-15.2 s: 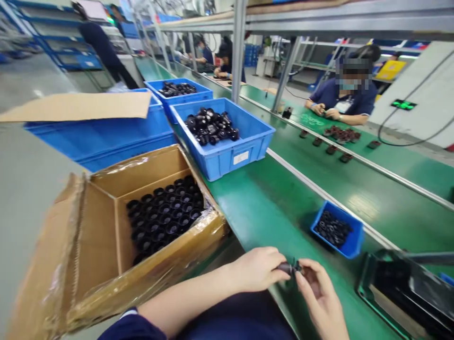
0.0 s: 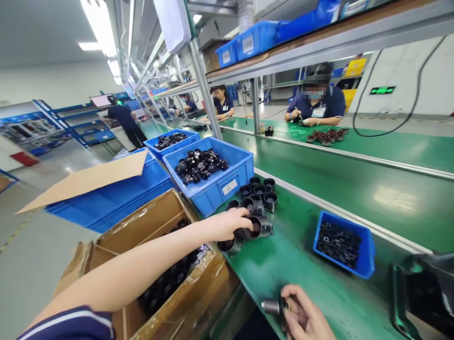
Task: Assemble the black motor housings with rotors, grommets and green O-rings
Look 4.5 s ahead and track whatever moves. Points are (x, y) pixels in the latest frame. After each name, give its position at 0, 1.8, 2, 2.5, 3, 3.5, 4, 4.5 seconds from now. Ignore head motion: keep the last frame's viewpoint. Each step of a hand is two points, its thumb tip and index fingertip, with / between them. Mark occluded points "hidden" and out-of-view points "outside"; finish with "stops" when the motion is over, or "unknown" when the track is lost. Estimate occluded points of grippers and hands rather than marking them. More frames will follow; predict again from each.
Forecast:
black rotor with metal shaft: (275, 307) (291, 295) (318, 313) outside outside outside outside outside
bunch of black motor housings: (245, 228) (265, 212) stops
small black grommet: hidden hidden hidden hidden hidden (373, 313) (393, 337) hidden
left hand: (231, 232)/(252, 233) (230, 224)/(240, 218) (279, 238)/(291, 233) (354, 250)/(348, 242) (354, 245)/(356, 247) (387, 322)/(369, 303) outside/(389, 333) (355, 308)/(353, 288)
right hand: (286, 306)/(281, 301) (299, 296)/(300, 295) (329, 323)/(332, 319) outside outside outside outside outside

